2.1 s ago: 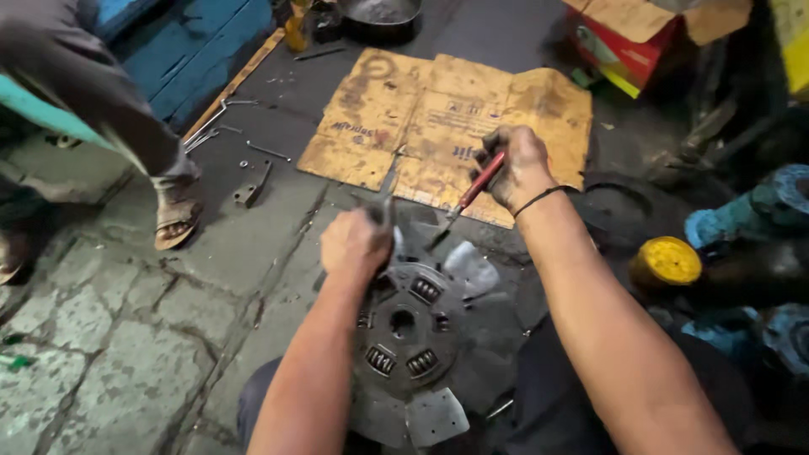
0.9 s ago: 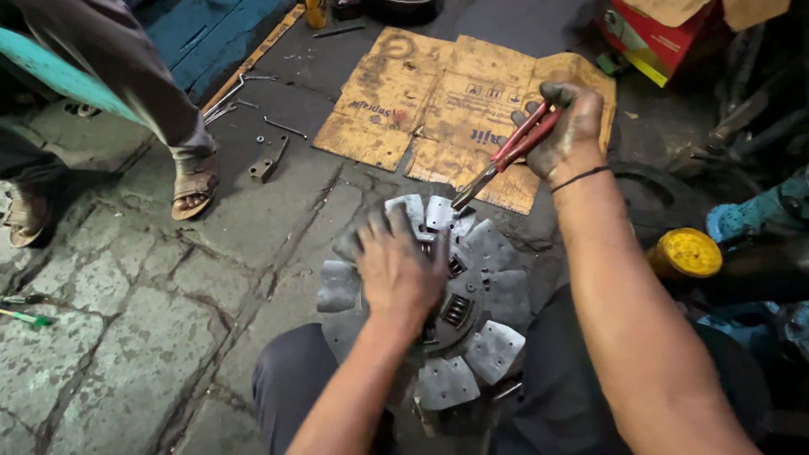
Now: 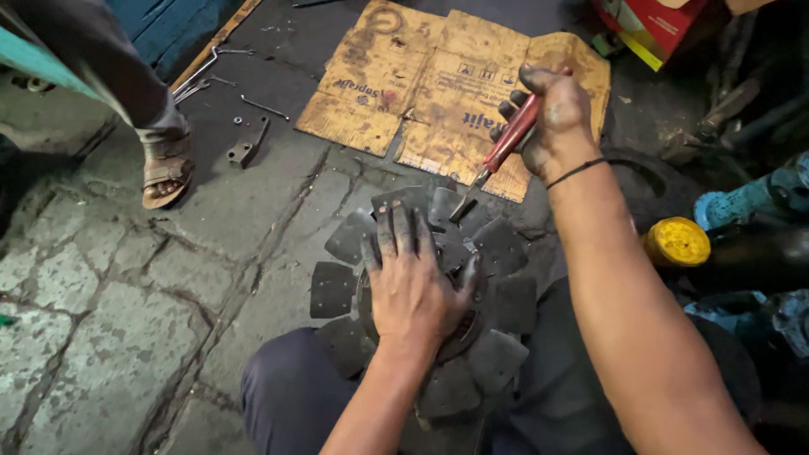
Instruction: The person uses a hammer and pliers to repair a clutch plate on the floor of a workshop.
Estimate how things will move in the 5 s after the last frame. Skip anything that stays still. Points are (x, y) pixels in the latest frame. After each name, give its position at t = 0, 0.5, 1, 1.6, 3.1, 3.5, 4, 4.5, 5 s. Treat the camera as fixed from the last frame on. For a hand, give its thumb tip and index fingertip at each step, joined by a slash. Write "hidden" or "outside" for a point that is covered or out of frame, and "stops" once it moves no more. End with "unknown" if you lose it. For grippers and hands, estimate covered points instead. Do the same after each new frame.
red-handled pliers: (496, 158) (500, 162) (489, 156) (486, 171) (564, 142) (522, 156) (507, 176) (509, 171) (526, 163)
left hand: (474, 261)/(412, 208) (471, 258)/(415, 213) (469, 257)/(415, 211) (477, 258)/(412, 206) (480, 247)/(419, 195) (486, 253)/(435, 203) (483, 254)/(438, 198) (485, 257)/(439, 193) (484, 255)/(429, 190)
right hand: (533, 72)/(523, 74) (529, 85)/(517, 96) (519, 69)/(510, 80) (502, 101)/(506, 109) (570, 102)/(615, 43) (576, 84)/(557, 83) (532, 108)/(526, 114) (533, 107)/(535, 115) (566, 92)/(565, 100)

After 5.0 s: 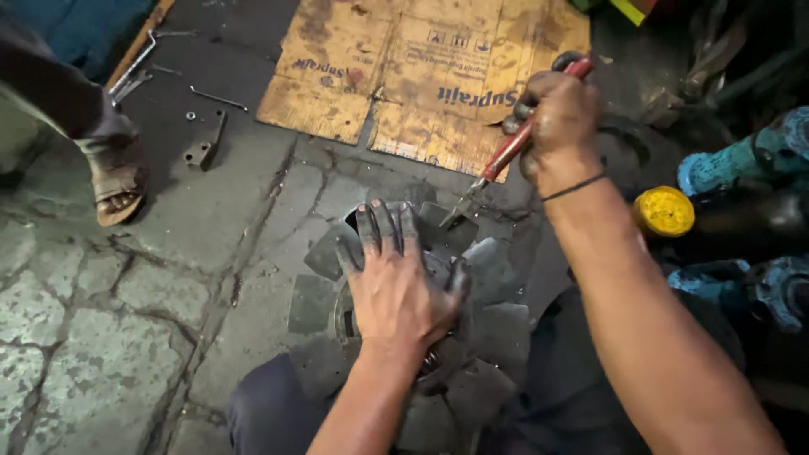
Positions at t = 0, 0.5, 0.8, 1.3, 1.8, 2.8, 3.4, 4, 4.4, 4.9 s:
red-handled pliers: (502, 158) (544, 161) (595, 88) (541, 155) (564, 151) (538, 149) (486, 138) (474, 159) (473, 165) (489, 165)
left hand: (461, 267)/(397, 201) (456, 260)/(389, 205) (438, 245)/(370, 210) (471, 288)/(425, 215) (465, 268)/(396, 212) (447, 258)/(387, 220) (446, 259)/(384, 220) (456, 268)/(390, 216) (466, 278)/(382, 213) (462, 278)/(383, 215)
right hand: (539, 79)/(539, 87) (598, 91)/(584, 96) (582, 94)/(633, 42) (609, 71)/(604, 49) (643, 76)/(625, 37) (614, 76)/(602, 68) (544, 61)/(533, 65) (474, 91)/(479, 95) (469, 97)/(477, 95) (515, 98)/(509, 104)

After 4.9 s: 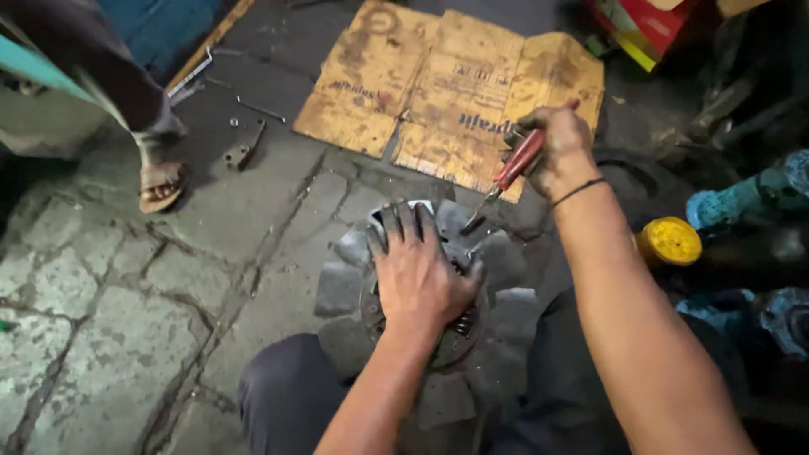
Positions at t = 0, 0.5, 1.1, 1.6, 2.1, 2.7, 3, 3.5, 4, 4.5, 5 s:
metal clutch plate: (426, 303) (437, 303) (431, 293) (426, 296) (429, 294) (426, 303) (432, 299) (441, 292) (433, 260) (408, 271) (399, 292)
red-handled pliers: (511, 173) (594, 164) (591, 163) (566, 191) (578, 166) (549, 161) (497, 181) (509, 195) (492, 227) (533, 221) (496, 258)
left hand: (482, 265)/(416, 203) (456, 237)/(379, 209) (404, 242)/(338, 239) (340, 267)/(343, 277) (338, 269)/(350, 280) (335, 270)/(351, 280) (338, 275)/(351, 286) (350, 335)/(387, 324) (384, 313)/(402, 314) (336, 317)/(354, 304) (318, 313)/(333, 298)
right hand: (539, 115)/(534, 119) (625, 109)/(624, 103) (623, 102)/(630, 90) (573, 132)/(584, 126) (614, 96)/(605, 101) (637, 104)/(607, 112) (562, 125)/(550, 145) (548, 145)/(546, 154) (544, 218)/(546, 248) (577, 263)/(559, 259) (539, 277)/(535, 292)

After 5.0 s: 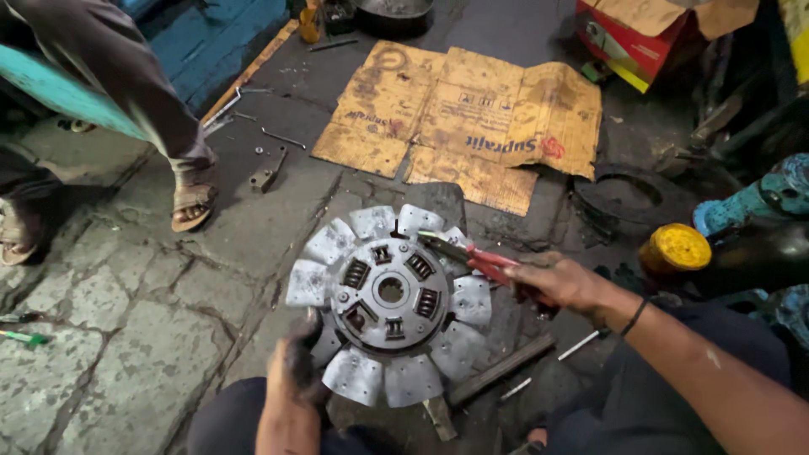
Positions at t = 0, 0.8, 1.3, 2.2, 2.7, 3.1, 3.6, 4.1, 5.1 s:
metal clutch plate: (391, 294) (389, 257) (390, 256) (385, 255) (384, 247) (390, 261) (386, 258) (392, 269) (385, 239)
red-handled pliers: (478, 259) (592, 124) (538, 150) (730, 24) (567, 65) (498, 229) (536, 193) (531, 217) (546, 196)
left hand: (316, 315)/(330, 302) (312, 276)/(330, 274) (322, 272)/(318, 278) (320, 269)/(316, 272) (324, 261)/(314, 260) (326, 261)/(309, 256) (316, 284)/(311, 289) (306, 295)/(340, 286) (341, 287)/(353, 275)
right hand: (517, 274)/(516, 290) (606, 163)/(593, 151) (538, 189)/(537, 222) (651, 110)/(747, 33) (552, 125)/(560, 79) (546, 249)/(545, 220) (535, 248)/(544, 236) (534, 259)/(541, 270) (545, 246)/(560, 241)

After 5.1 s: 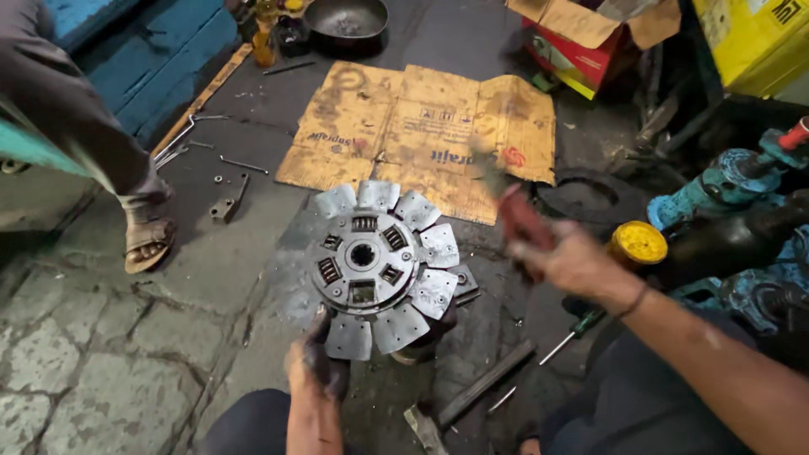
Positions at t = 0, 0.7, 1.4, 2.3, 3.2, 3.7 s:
red-handled pliers: (512, 205) (490, 251) (487, 241) (481, 270) (532, 257) (495, 291)
left hand: (321, 311)/(332, 299) (264, 314)/(312, 285) (307, 303)/(323, 290) (319, 293)/(321, 292) (343, 309)/(341, 300) (343, 311)/(343, 304)
right hand: (516, 252)/(529, 246) (505, 305)/(520, 303) (501, 294)/(512, 294) (496, 296)/(499, 280) (516, 289)/(528, 281) (498, 319)/(513, 312)

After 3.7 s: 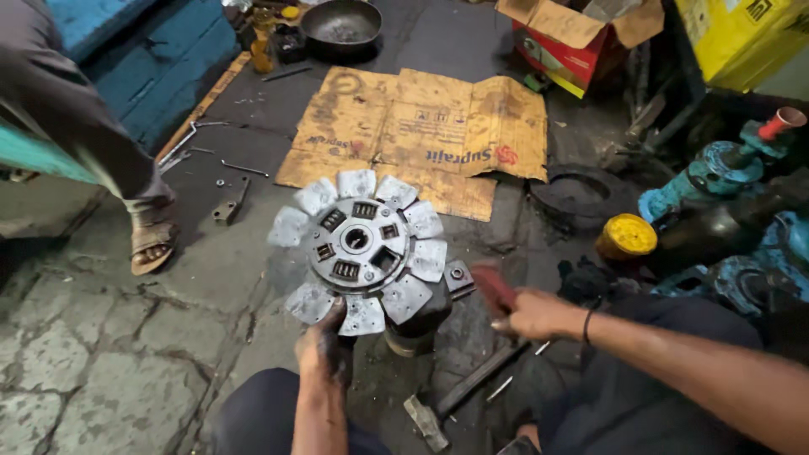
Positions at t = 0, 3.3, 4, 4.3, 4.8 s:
metal clutch plate: (356, 243) (292, 268) (356, 284) (359, 272) (370, 265)
red-handled pliers: (487, 281) hidden (433, 370) stops
left hand: (340, 303)/(340, 297) (252, 352)/(285, 331) (279, 279)/(293, 296) (283, 288)/(293, 302) (296, 272)/(299, 296)
right hand: (490, 307)/(504, 299) (301, 319)/(308, 268) (371, 293)/(371, 242) (425, 247)/(449, 221) (437, 257)/(456, 233)

